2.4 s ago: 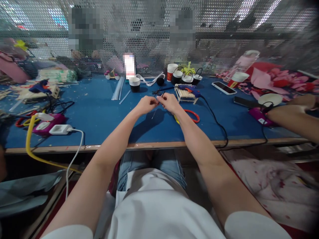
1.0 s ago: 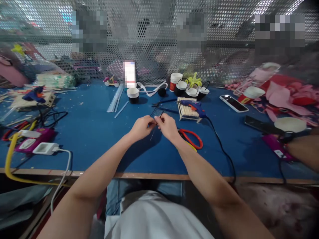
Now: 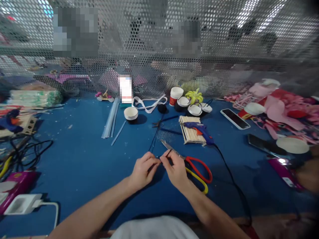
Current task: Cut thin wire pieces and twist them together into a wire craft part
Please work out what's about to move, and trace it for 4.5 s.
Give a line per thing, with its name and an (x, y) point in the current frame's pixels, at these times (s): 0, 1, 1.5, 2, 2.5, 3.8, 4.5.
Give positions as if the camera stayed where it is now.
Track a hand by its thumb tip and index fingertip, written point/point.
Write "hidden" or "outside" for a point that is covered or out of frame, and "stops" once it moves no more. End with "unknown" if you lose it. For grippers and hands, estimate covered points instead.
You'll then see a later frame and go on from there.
thin dark twisted wire piece: (160, 160) (161, 162) (160, 162) (161, 163) (160, 164) (152, 163) (154, 165)
left hand: (157, 165)/(163, 164) (157, 166)/(161, 165) (157, 165)/(160, 163) (158, 165)/(161, 165) (159, 165)/(157, 166) (152, 167)/(151, 163) (154, 168)/(152, 164)
right hand: (162, 157)/(162, 160) (160, 157)/(162, 162) (159, 156)/(164, 162) (159, 156)/(164, 161) (158, 161)/(159, 160) (151, 156)/(154, 157) (152, 159)/(155, 159)

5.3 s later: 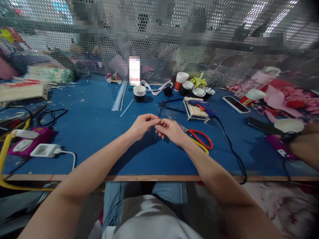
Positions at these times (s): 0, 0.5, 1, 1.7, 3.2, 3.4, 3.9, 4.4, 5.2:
thin dark twisted wire piece: (159, 122) (159, 122) (160, 122) (162, 126) (162, 126) (162, 125) (162, 126) stops
left hand: (161, 120)/(158, 121) (161, 120)/(158, 120) (162, 120)/(159, 120) (164, 128)/(160, 130) (162, 129)/(161, 129) (160, 129)/(159, 130) (162, 128)/(159, 130) (162, 129)/(159, 132) (163, 130)/(158, 133)
right hand: (155, 126)/(158, 128) (155, 127)/(159, 130) (155, 126)/(159, 130) (161, 120)/(165, 125) (162, 119)/(164, 123) (161, 119)/(163, 124) (160, 121)/(163, 125) (160, 121)/(162, 124) (159, 122)/(164, 127)

